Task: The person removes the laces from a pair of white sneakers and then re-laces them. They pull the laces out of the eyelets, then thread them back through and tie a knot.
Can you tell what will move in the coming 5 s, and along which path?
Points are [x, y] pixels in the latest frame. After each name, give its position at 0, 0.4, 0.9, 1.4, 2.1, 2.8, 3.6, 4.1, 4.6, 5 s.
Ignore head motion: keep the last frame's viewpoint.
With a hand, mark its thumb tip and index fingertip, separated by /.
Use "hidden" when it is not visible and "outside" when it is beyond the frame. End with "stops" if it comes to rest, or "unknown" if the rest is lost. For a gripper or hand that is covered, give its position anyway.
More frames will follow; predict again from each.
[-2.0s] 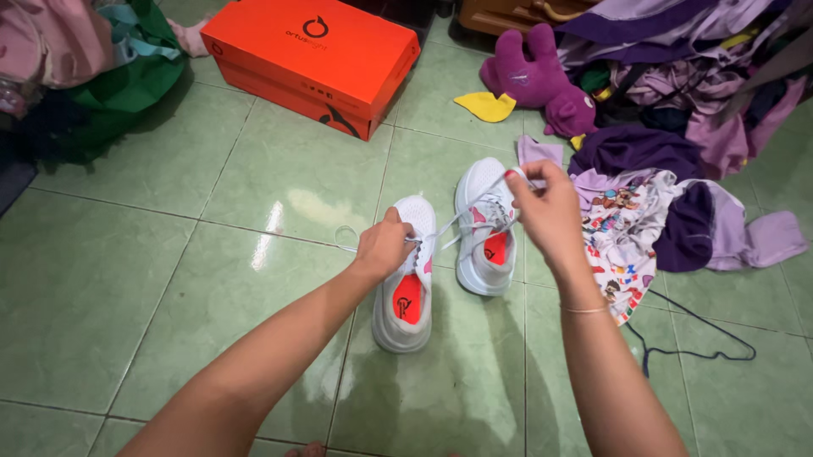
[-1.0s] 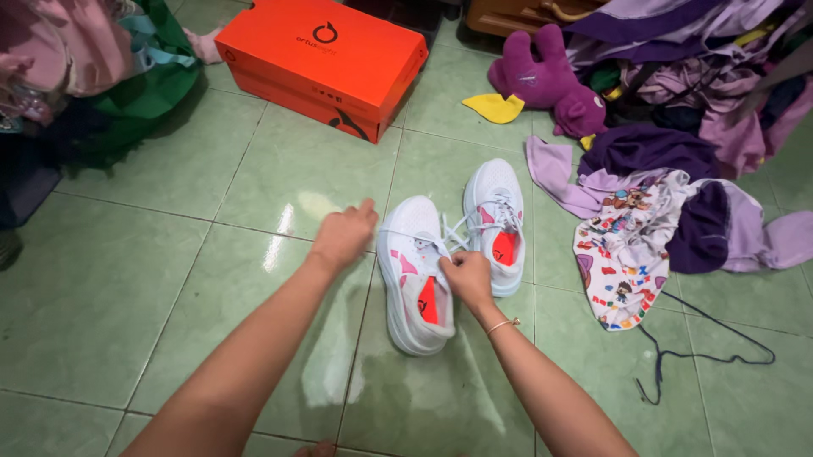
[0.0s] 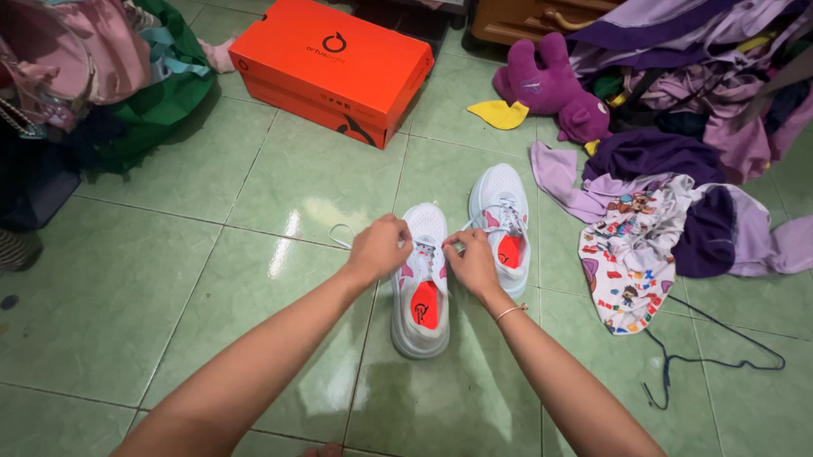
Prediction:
white sneaker with orange insole: [420, 281] [419, 279] [413, 280] [413, 282] [399, 283] [409, 288] [411, 290] [409, 291] [403, 291] [403, 292]
white shoelace: [413, 244] [391, 241] [560, 240] [559, 268] [549, 272] [517, 271] stops
left hand: [408, 243]/[405, 240] [432, 257]/[425, 255] [428, 265]/[418, 262] [434, 260]/[425, 258] [411, 247]/[406, 255] [421, 257]/[417, 254] [415, 256]/[415, 262] [415, 257]/[416, 264] [419, 255]/[420, 259] [422, 254]/[424, 259]
right hand: [446, 247]/[446, 242] [443, 249]/[445, 248] [721, 241]/[730, 237] [446, 250]/[447, 241] [576, 231]/[574, 229] [429, 259]/[433, 253] [435, 263]/[429, 256] [435, 259]/[424, 256] [435, 255]/[433, 259] [437, 255]/[433, 259]

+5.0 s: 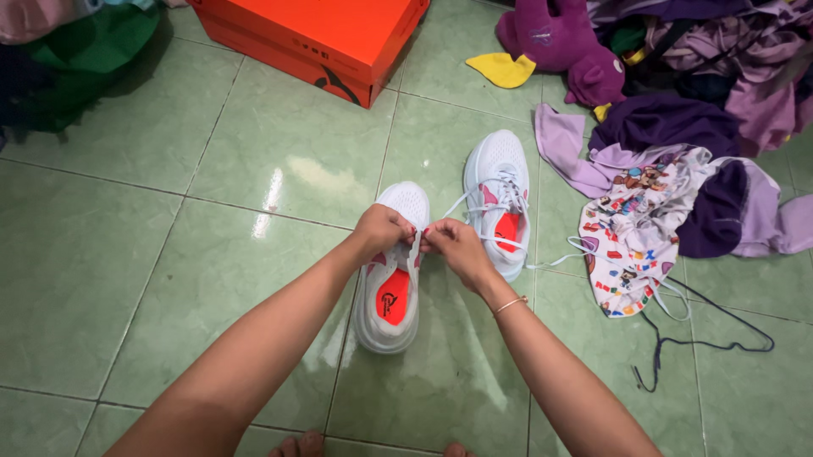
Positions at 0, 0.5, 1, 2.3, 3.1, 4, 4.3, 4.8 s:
white sneaker with orange insole: [391, 269] [390, 270] [391, 273] [394, 273] [390, 275] [368, 245] [363, 241] [377, 234]
white shoelace: [514, 250] [514, 248] [515, 249] [519, 251] [445, 212] [507, 241] stops
left hand: [412, 228]/[414, 233] [412, 237]/[413, 241] [418, 233]/[417, 241] [421, 231]/[414, 241] [424, 196]/[428, 195] [372, 219]/[388, 217] [384, 238]/[368, 235] [415, 213]/[401, 219]
right hand: [428, 230]/[424, 234] [425, 232]/[422, 234] [430, 238]/[426, 241] [433, 234]/[435, 237] [438, 201]/[435, 201] [421, 231]/[421, 232] [426, 226]/[428, 228] [431, 235]/[431, 244]

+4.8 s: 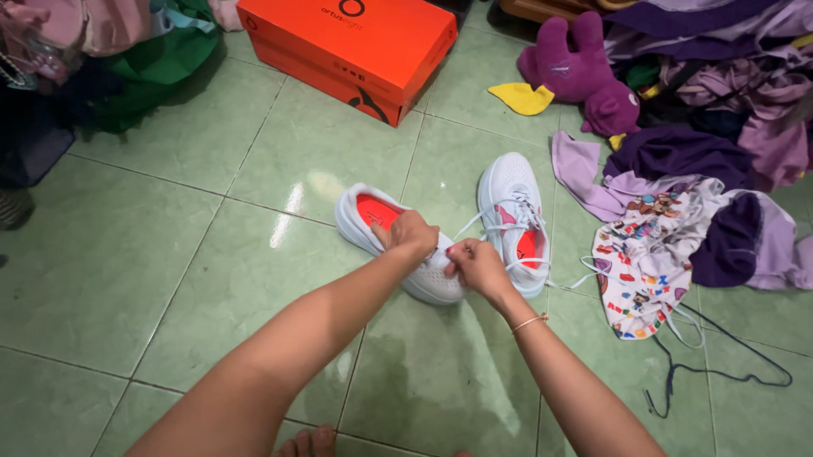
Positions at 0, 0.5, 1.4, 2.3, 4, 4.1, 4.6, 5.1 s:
white sneaker with orange insole: [399, 245] [400, 248] [402, 250] [403, 243] [358, 248] [358, 248] [360, 251] [354, 262]
white shoelace: [523, 261] [525, 262] [526, 263] [540, 254] [321, 205] [316, 205] [407, 206] [385, 169]
left hand: [437, 227]/[422, 233] [427, 237]/[422, 243] [430, 244]/[417, 245] [417, 220]/[404, 221] outside outside [366, 208]/[366, 206] [454, 99]/[449, 108]
right hand: [451, 249]/[450, 258] [444, 242]/[448, 240] [442, 245]/[443, 248] [461, 240]/[455, 209] [449, 204]/[448, 208] [449, 203]/[448, 209] [451, 191]/[454, 196] [509, 169]/[498, 178]

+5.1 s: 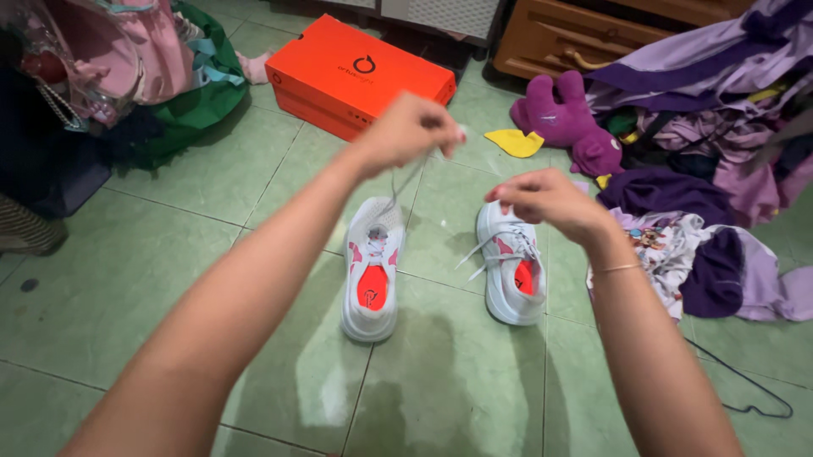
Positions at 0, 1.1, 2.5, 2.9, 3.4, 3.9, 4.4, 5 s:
white sneaker with orange insole: [372, 269] [380, 272] [398, 287] [399, 286] [401, 288] [409, 292] [412, 301] [428, 302]
white shoelace: [400, 190] [550, 230] [457, 262] [459, 265] [434, 264] [445, 295] [447, 298] [446, 277]
left hand: [456, 136]/[452, 143] [383, 293]/[364, 263] [414, 269]/[414, 266] [414, 269]/[414, 265] [418, 268]/[422, 266] [430, 273]/[433, 272] [432, 278]/[434, 280] [436, 272]/[429, 275]
right hand: [503, 193]/[494, 202] [701, 139]/[708, 145] [426, 260]/[427, 265] [423, 258]/[427, 261] [426, 262]/[430, 266] [442, 267]/[442, 270] [426, 290]/[442, 258] [450, 283]/[448, 263]

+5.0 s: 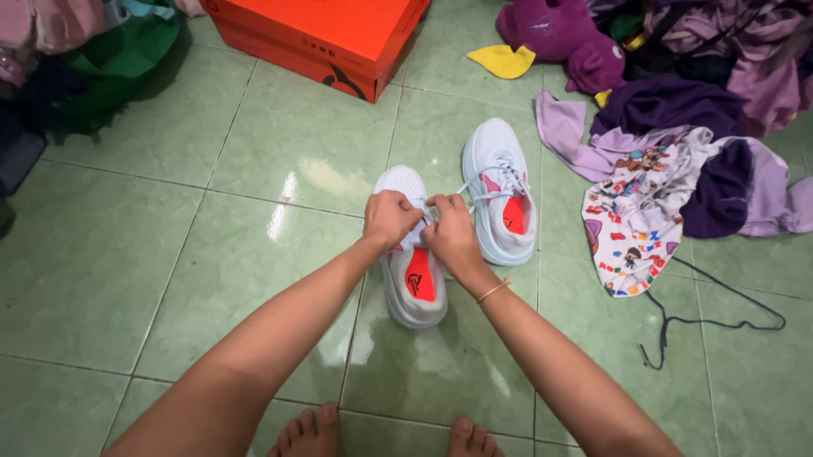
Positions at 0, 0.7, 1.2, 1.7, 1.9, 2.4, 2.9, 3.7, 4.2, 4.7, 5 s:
white sneaker with orange insole: [409, 249] [402, 240] [411, 242] [414, 231] [413, 234] [420, 232] [414, 223] [420, 239] stops
white shoelace: [428, 218] [415, 189] [433, 174] [427, 144] [467, 109] [514, 52] outside [583, 62] [466, 160] [431, 202] [433, 197]
left hand: [417, 212]/[410, 216] [412, 151]/[421, 145] [430, 154]/[416, 122] [438, 286]/[435, 237] [438, 283]/[436, 236] [439, 275]/[440, 231] [431, 271]/[437, 228] unknown
right hand: [433, 224]/[429, 202] [430, 175]/[425, 168] [443, 161]/[438, 152] [493, 76]/[486, 73] outside outside unknown

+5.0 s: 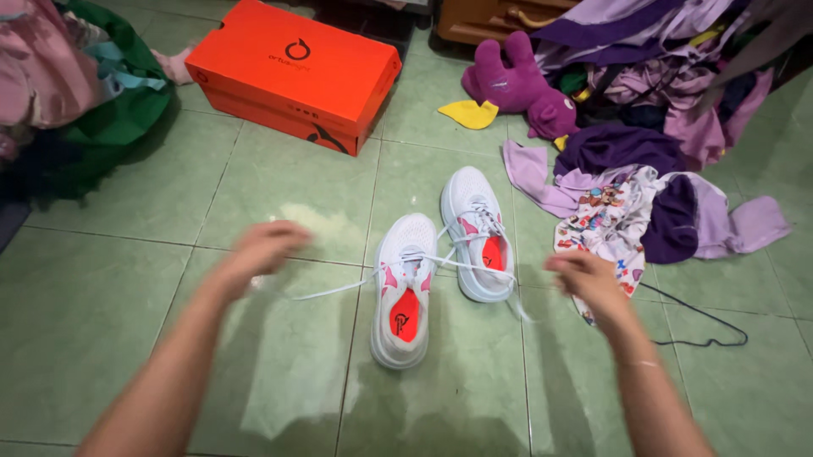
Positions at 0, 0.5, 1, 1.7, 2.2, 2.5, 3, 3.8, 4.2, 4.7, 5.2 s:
white shoelace: [406, 259] [406, 259] [406, 259] [406, 259] [406, 259] [406, 259] [406, 259] [410, 260] [417, 264] [419, 260] [385, 258]
left hand: [300, 247]/[308, 247] [417, 270]/[419, 268] [402, 286]/[403, 282] [403, 299]/[397, 300] [408, 315]/[408, 309] [406, 268]/[406, 271] [409, 274]/[411, 275] [410, 273]/[411, 271] [413, 266]/[414, 267] [413, 262]/[409, 265] [374, 253]/[375, 252]
right hand: [558, 266]/[552, 264] [431, 272]/[430, 273] [416, 287]/[424, 276] [440, 279]/[438, 282] [431, 280]/[428, 280] [434, 276]/[427, 271] [427, 271]/[424, 265] [419, 264]/[424, 252] [435, 265]/[437, 252] [429, 262]/[432, 254] [403, 270]/[409, 274]

